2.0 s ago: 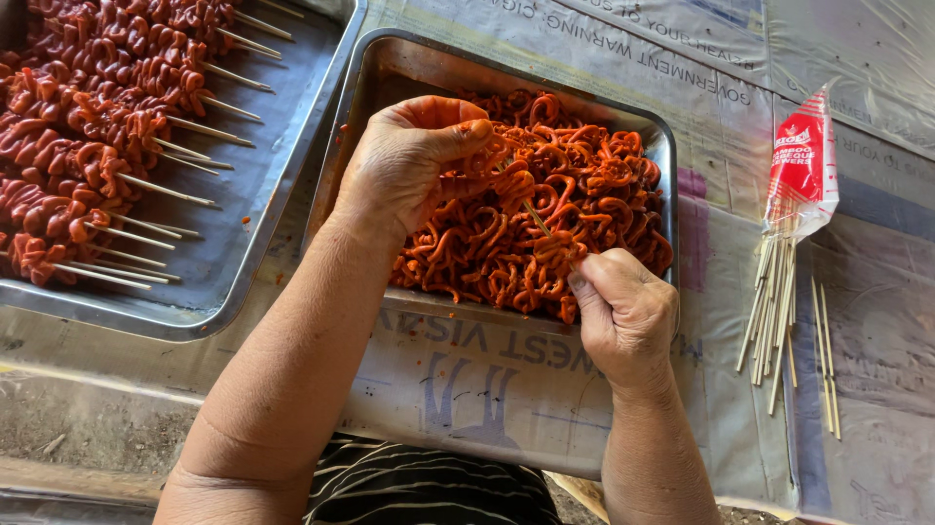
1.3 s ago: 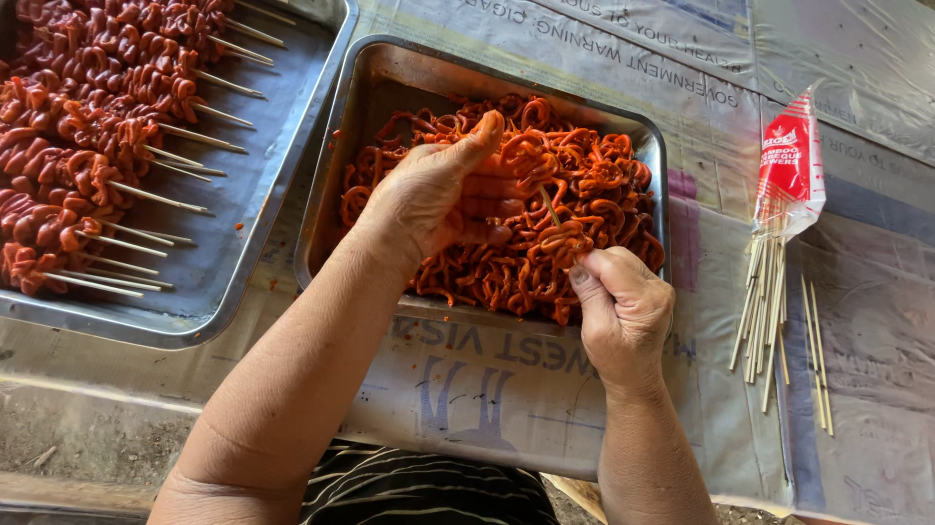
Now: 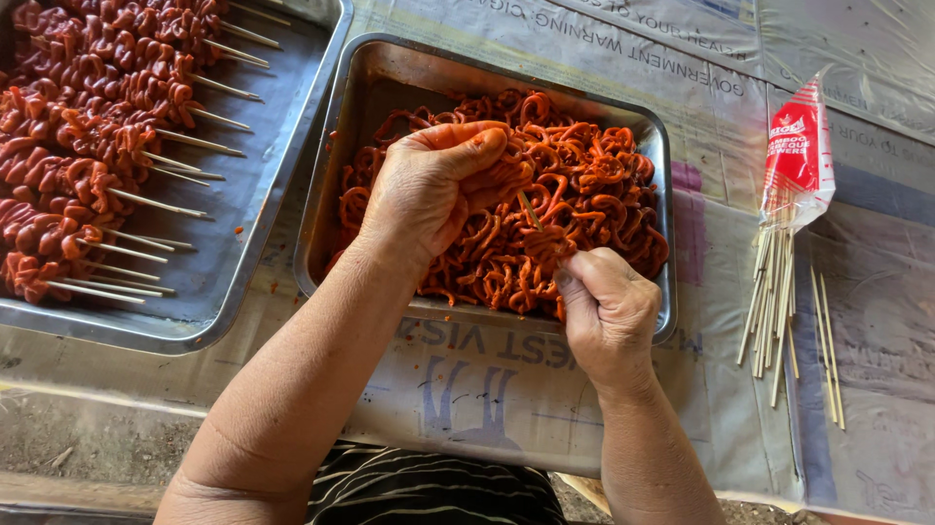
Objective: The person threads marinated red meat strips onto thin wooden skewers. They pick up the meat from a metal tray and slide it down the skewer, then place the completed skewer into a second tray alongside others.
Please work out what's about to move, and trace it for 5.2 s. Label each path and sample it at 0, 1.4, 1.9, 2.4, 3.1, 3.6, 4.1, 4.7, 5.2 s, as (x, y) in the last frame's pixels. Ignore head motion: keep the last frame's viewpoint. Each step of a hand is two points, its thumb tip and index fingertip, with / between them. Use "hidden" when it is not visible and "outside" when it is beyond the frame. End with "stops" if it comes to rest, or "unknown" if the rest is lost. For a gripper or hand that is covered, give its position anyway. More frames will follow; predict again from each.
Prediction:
wooden skewer with red meat: (541, 233) (551, 184) (554, 190) (541, 195) (621, 182) (605, 189) (616, 186) (556, 208) (541, 216)
marinated red meat strip: (510, 160) (544, 175) (548, 179) (537, 188) (617, 157) (600, 163) (614, 161) (548, 187) hidden
marinated red meat strip: hidden hidden hidden hidden hidden (430, 156) (460, 72) (442, 149) (440, 151)
left hand: (490, 133)/(501, 127) (559, 218)/(561, 197) (572, 232)/(576, 203) (550, 203)/(552, 185) (421, 93)/(411, 50) (427, 166)/(425, 159) (469, 50)/(475, 55) (439, 132)/(430, 119) (439, 118)/(440, 111)
right hand: (560, 266)/(565, 266) (574, 256)/(572, 242) (576, 257)/(579, 253) (570, 260)/(573, 261) (626, 246)/(629, 247) (619, 248)/(623, 249) (629, 243)/(633, 243) (589, 260)/(591, 263) (573, 265)/(578, 266)

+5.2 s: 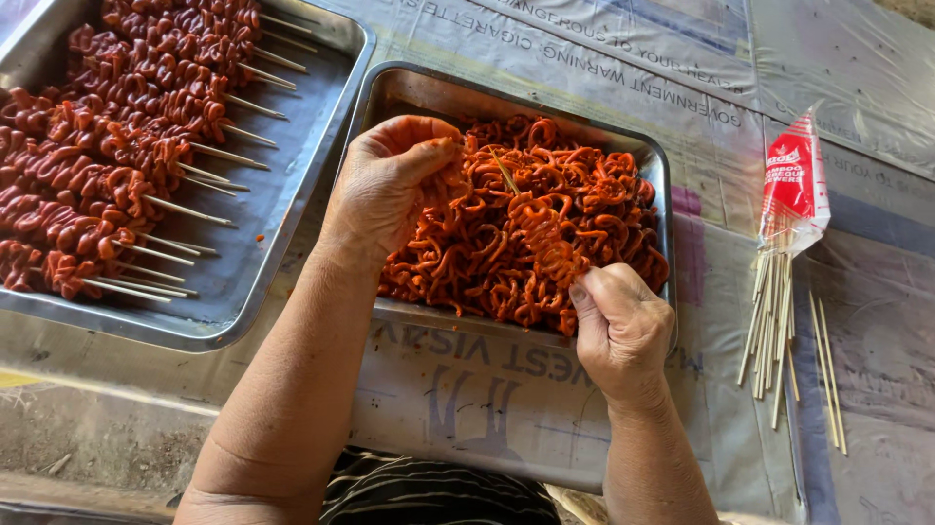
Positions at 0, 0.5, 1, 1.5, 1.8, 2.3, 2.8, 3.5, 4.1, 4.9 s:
wooden skewer with red meat: (544, 233) (534, 243) (528, 243) (525, 238) (529, 236) (526, 238) (529, 242) (542, 238) (533, 241) (531, 243)
marinated red meat strip: (450, 172) (458, 176) (463, 177) (476, 185) (482, 186) (473, 171) (475, 170) (483, 171) (461, 167) (472, 177)
left hand: (450, 142)/(450, 136) (458, 149)/(451, 143) (462, 148)/(458, 144) (476, 154)/(481, 152) (484, 165)/(487, 160) (453, 134)/(467, 144) (459, 144)/(466, 143) (469, 167)/(474, 148) (447, 142)/(448, 131) (470, 161)/(465, 150)
right hand: (574, 279)/(580, 280) (568, 285)/(571, 288) (565, 284)/(570, 289) (556, 280)/(561, 284) (556, 280)/(561, 282) (556, 280)/(562, 284) (558, 283)/(565, 285) (571, 282)/(571, 281) stops

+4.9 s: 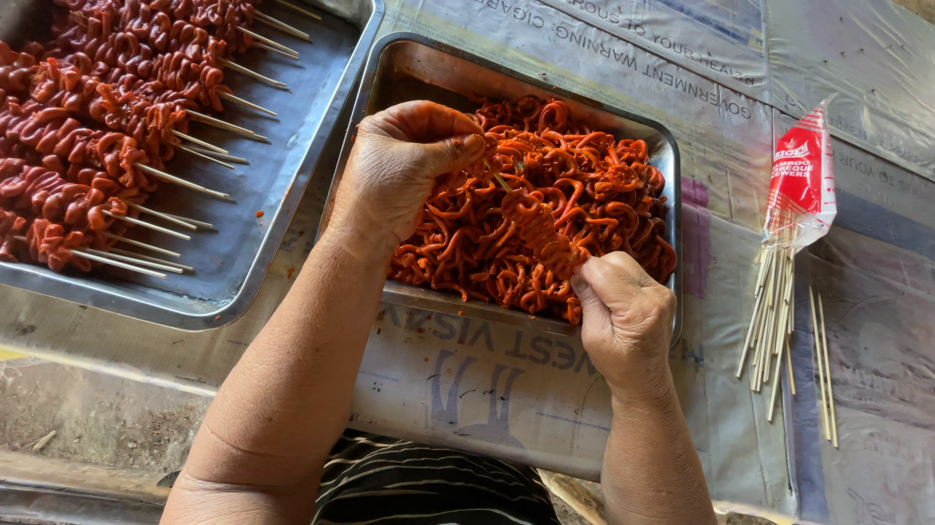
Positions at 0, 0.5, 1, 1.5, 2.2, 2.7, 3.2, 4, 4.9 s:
left hand: (481, 141)/(476, 128) (480, 122)/(476, 147) (463, 121)/(462, 113) (472, 141)/(472, 127) (479, 153)/(485, 124) (469, 158)/(475, 138) (456, 132)/(459, 120) (471, 143)/(467, 129) (472, 144)/(471, 133)

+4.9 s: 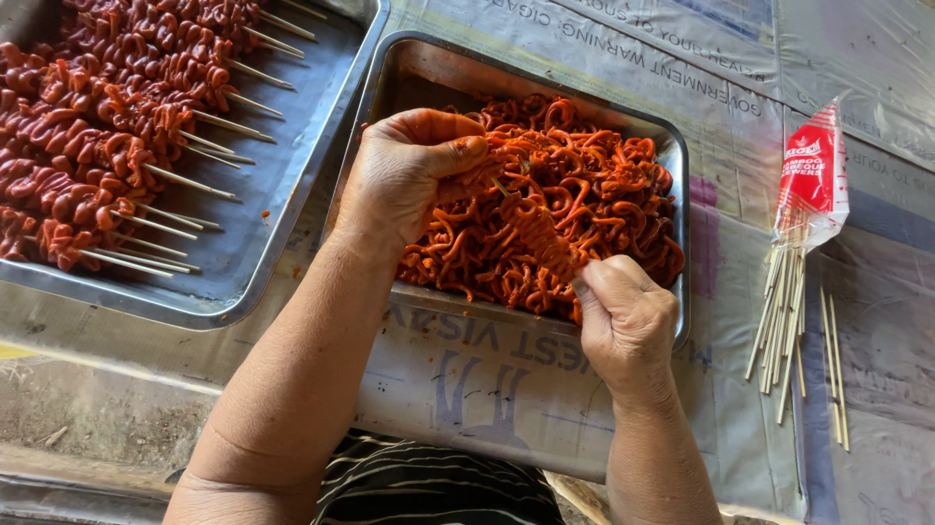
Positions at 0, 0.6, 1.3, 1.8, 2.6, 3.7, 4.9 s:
wooden skewer with red meat: (538, 233) (537, 222) (547, 216) (579, 186) (560, 197) (626, 170) (699, 158)
marinated red meat strip: (494, 157) (518, 161) (521, 166) (566, 148) hidden hidden hidden
marinated red meat strip: hidden hidden hidden hidden hidden (405, 152) (485, 118)
left hand: (477, 135)/(477, 124) (503, 141)/(515, 136) (496, 147)/(511, 143) (476, 119)/(488, 111) (495, 136)/(498, 112) (379, 177)/(384, 166) (492, 95)/(493, 83)
right hand: (577, 272)/(583, 275) (563, 274)/(569, 275) (576, 271)/(583, 270) (603, 247)/(607, 250) (588, 249)/(588, 253) (642, 233)/(646, 235) (698, 231)/(700, 234)

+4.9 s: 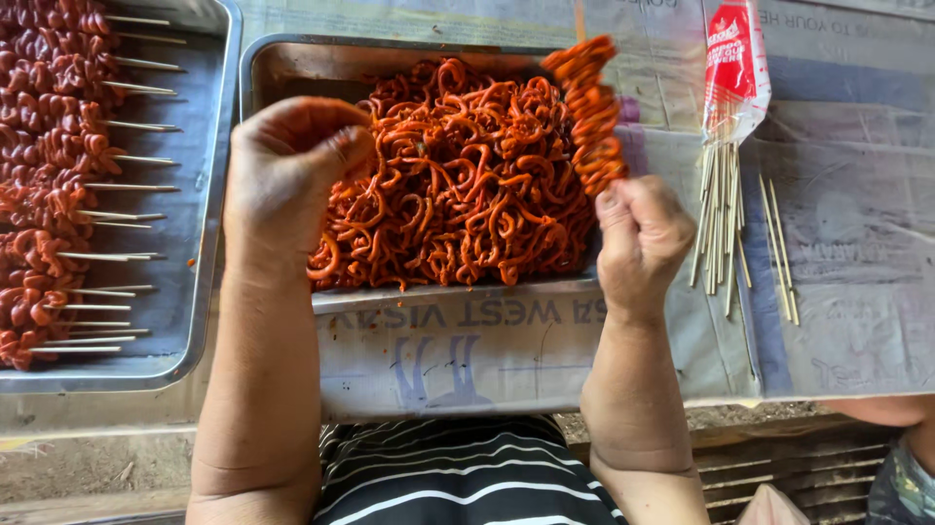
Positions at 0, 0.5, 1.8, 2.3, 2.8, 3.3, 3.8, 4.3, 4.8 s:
wooden skewer with red meat: (590, 117) (457, 200) (453, 199) (442, 205) (449, 208) (450, 199) (452, 201) (444, 208) (448, 220)
marinated red meat strip: (365, 146) (356, 165) (392, 157) (364, 145) (372, 149) (375, 149) (393, 156) (380, 160) (393, 181)
left hand: (363, 124)/(363, 110) (333, 145)/(329, 140) (378, 145)/(394, 166) (340, 139)/(365, 133) (357, 143)/(375, 136) (353, 145)/(351, 132) (381, 173)/(382, 138) (353, 146)/(350, 130) (383, 171)/(379, 158)
right hand: (606, 188)/(608, 191) (500, 240)/(505, 241) (487, 239)/(494, 239) (486, 245)/(494, 247) (493, 241)/(497, 240) (491, 243)/(496, 240) (491, 241)/(495, 241) (488, 243)/(493, 238) (491, 256)/(496, 254)

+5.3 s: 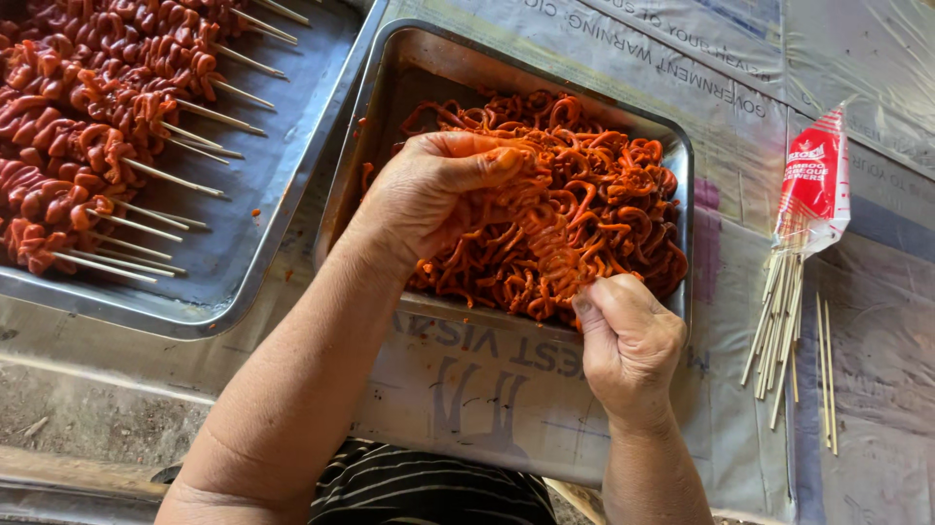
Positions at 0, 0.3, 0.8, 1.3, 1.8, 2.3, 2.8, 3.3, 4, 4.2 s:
wooden skewer with red meat: (546, 236) (545, 236) (549, 234) (574, 215) (570, 211) (559, 217) (554, 220) stops
marinated red meat strip: (522, 171) (521, 181) (528, 173) (544, 157) (553, 149) (546, 157) (532, 159) (521, 157) (532, 159) (529, 163)
left hand: (511, 154)/(525, 153) (513, 168)/(522, 163) (546, 206)/(549, 178) (500, 161)/(507, 185) (548, 193)/(558, 168) (569, 221)/(569, 198) (553, 196)/(561, 153) (532, 169)/(539, 147) (523, 135)/(520, 121) (515, 146)/(523, 144)
right hand: (578, 289)/(585, 291) (573, 297)/(579, 302) (581, 292)/(587, 291) (597, 286)/(600, 287) (591, 283)/(595, 286) (584, 284)/(588, 285) stops

